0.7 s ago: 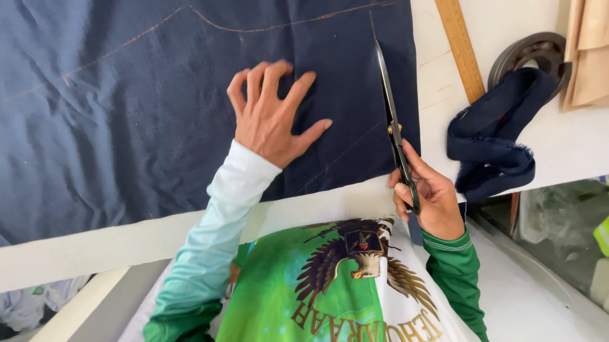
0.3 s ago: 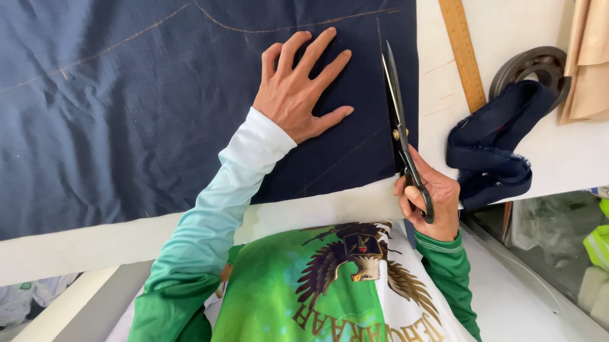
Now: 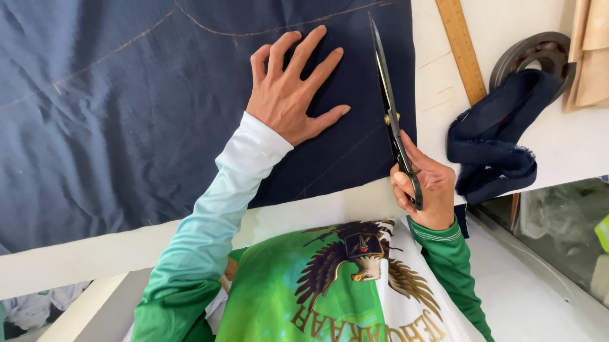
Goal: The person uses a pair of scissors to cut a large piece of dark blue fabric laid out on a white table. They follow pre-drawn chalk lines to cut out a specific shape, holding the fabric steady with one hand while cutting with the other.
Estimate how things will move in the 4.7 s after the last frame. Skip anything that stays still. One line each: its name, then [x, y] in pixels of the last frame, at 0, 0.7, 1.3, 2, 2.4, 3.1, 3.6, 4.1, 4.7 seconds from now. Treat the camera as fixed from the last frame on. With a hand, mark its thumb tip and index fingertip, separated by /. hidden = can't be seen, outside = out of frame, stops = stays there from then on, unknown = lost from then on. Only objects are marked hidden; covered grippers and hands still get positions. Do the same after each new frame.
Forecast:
large black-handled tailor's scissors: [392, 119] [391, 118] [391, 116] [390, 103] [391, 103] [391, 101] [390, 100] [388, 101] [388, 107]
right hand: [393, 175]/[403, 133] [392, 176]/[404, 133] [400, 175]/[404, 130] [392, 161]/[403, 118] [392, 162]/[403, 119] [393, 161]/[403, 117] [390, 160]/[402, 118] [388, 161]/[400, 117] [385, 171]/[401, 123]

